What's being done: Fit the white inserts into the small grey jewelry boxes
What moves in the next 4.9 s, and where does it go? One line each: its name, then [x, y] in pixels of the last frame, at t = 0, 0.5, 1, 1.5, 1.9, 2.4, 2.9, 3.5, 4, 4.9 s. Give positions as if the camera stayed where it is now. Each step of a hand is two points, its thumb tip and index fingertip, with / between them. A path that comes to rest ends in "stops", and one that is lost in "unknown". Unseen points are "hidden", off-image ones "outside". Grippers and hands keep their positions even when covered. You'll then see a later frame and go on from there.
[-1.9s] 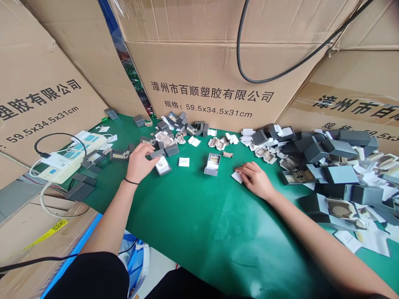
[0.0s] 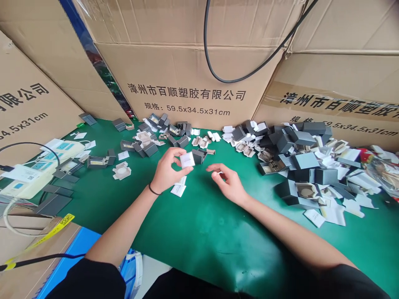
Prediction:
small grey hinged jewelry box: [198, 156] [199, 155] [201, 161] [207, 164] [208, 166] [206, 168] [206, 171] [206, 171] [209, 173] [210, 173]
flat white square insert: [187, 159] [222, 162] [216, 167] [219, 161] [226, 161] [222, 163] [218, 165] [219, 163] [216, 167] [209, 169]
left hand: [191, 168]/[186, 154] [199, 158]/[194, 142] [205, 177]/[203, 165] [206, 177]/[207, 171] [207, 176]/[207, 164] [205, 185]/[206, 154] [203, 188]/[209, 155] [207, 190]/[205, 152] stops
right hand: [214, 173]/[210, 170] [223, 164]/[223, 162] [221, 167]/[217, 168] [223, 164]/[221, 164] [227, 165]/[225, 157] [223, 167]/[220, 160] [221, 166]/[219, 166] [224, 163]/[224, 163] [221, 165]/[219, 167] [215, 169]/[211, 168]

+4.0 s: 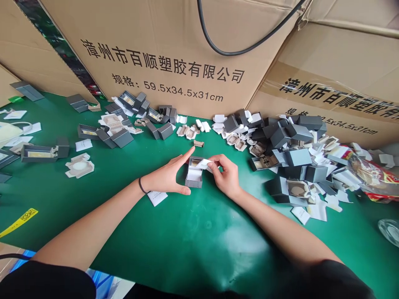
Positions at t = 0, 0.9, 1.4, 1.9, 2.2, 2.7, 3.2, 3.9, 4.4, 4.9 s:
small grey hinged jewelry box: [195, 172] [196, 171] [196, 171] [195, 170] [195, 171] [189, 161] [180, 152] [187, 163] stops
flat white square insert: [204, 164] [195, 167] [195, 167] [193, 165] [193, 164] [186, 154] [176, 148] [178, 154] stops
folded white ring insert with flaps: hidden hidden hidden hidden hidden [190, 132] [190, 132] [180, 132] [181, 132] [181, 137]
right hand: [210, 162]/[208, 164] [202, 166]/[198, 165] [200, 169]/[195, 167] [203, 169]/[194, 160] [204, 170]/[195, 162] [222, 164]/[207, 163] [195, 184]/[186, 182] [188, 133]/[186, 130] [187, 131]/[184, 133] [188, 139]/[189, 140]

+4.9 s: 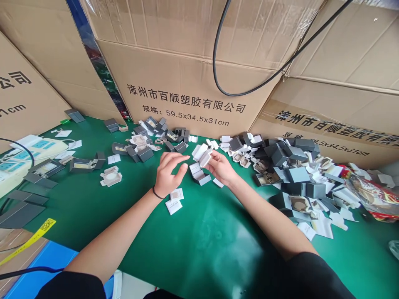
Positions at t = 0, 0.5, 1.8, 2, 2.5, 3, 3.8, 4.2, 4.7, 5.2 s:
folded white ring insert with flaps: [202, 154] [200, 165] [193, 163] [191, 163] [190, 163] [195, 165] [193, 169] [197, 167] [197, 169] [233, 165]
left hand: [187, 166]/[190, 159] [195, 177]/[194, 158] [197, 170]/[188, 152] [194, 166]/[188, 155] [194, 166]/[189, 160] [189, 163]/[189, 160] [192, 171]/[193, 163] [182, 156]/[192, 158] [187, 162]/[192, 159] [196, 181]/[200, 160]
right hand: [205, 156]/[204, 157] [202, 165]/[201, 162] [204, 161]/[199, 161] [205, 162]/[199, 156] [193, 175]/[190, 160] [199, 171]/[193, 158] [193, 177]/[190, 160] [198, 171]/[194, 159] [197, 174]/[194, 158] [229, 173]/[231, 162]

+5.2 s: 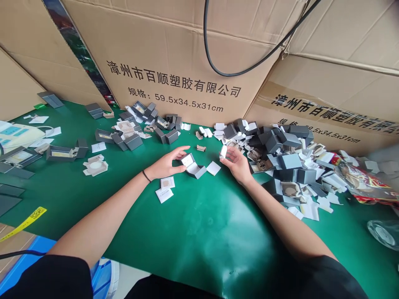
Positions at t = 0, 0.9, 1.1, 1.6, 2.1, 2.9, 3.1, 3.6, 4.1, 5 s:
small grey hinged jewelry box: [194, 166] [192, 177] [190, 181] [193, 181] [195, 176] [195, 168] [196, 168] [199, 166] stops
flat white square insert: [188, 160] hidden hidden hidden [188, 170] hidden hidden hidden hidden hidden
folded white ring insert with flaps: [224, 152] [208, 166] [206, 169] [207, 170] [217, 159] [204, 167] [203, 169] [200, 168] stops
left hand: [186, 170]/[190, 148] [198, 180]/[199, 171] [198, 181]/[196, 177] [196, 185]/[197, 175] [186, 180]/[195, 158] [194, 176]/[193, 152] [195, 177]/[194, 153] [195, 175]/[192, 149] [195, 172]/[194, 152] [195, 173]/[195, 155]
right hand: [220, 161]/[224, 150] [207, 175]/[207, 161] [205, 178]/[204, 165] [209, 175]/[204, 164] [223, 160]/[214, 157] [204, 176]/[203, 161] [203, 178]/[202, 162] [200, 176]/[202, 168] [202, 179]/[200, 173] [205, 184]/[200, 172]

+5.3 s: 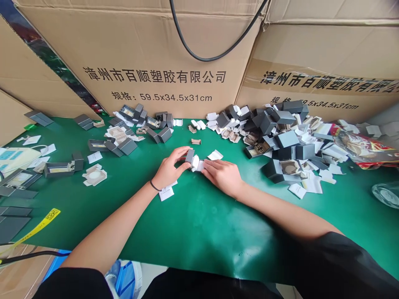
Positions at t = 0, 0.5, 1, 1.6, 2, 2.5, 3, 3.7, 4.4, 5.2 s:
folded white ring insert with flaps: [196, 164] [195, 163] [197, 164] [193, 163] [194, 163] [194, 163] [195, 162] [194, 165] [193, 168] [195, 172]
left hand: [191, 165]/[189, 148] [191, 165]/[188, 153] [191, 166]/[190, 157] [190, 164]/[188, 156] [191, 164]/[191, 157] [190, 165]/[190, 157] [190, 166]/[190, 157] [189, 165]/[190, 157] [189, 167]/[189, 158] [188, 163]/[194, 151]
right hand: [203, 171]/[201, 164] [194, 170]/[195, 160] [196, 170]/[195, 163] [197, 169]/[195, 168] [197, 169]/[194, 169] [197, 170]/[193, 170] [195, 170]/[195, 171] [193, 175]/[192, 174] [194, 178]/[191, 176] [200, 164]/[197, 164]

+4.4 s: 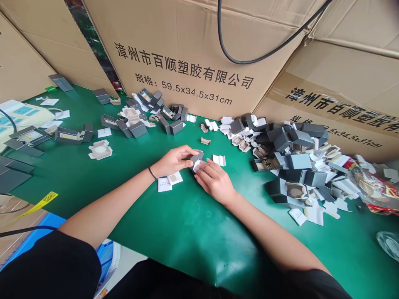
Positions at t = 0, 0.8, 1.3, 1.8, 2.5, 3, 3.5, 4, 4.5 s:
small grey hinged jewelry box: [197, 160] [201, 165] [204, 162] [205, 162] [205, 163] [203, 162] [204, 162] [203, 163] [201, 171]
folded white ring insert with flaps: [198, 166] [200, 171] [206, 168] [206, 167] [206, 167] [206, 169] [205, 170] [203, 173] [200, 176]
left hand: [195, 164]/[196, 155] [196, 160]/[204, 150] [200, 169]/[203, 150] [202, 170]/[201, 153] [203, 170]/[203, 153] [203, 168]/[202, 151] [201, 169]/[202, 150] [201, 166]/[202, 149] [200, 160]/[200, 147]
right hand: [197, 177]/[194, 174] [207, 164]/[202, 163] [206, 166]/[205, 161] [201, 172]/[203, 162] [201, 174]/[205, 164] [203, 173]/[202, 168] [202, 173]/[201, 169] [200, 175]/[198, 174] [195, 185]/[195, 175]

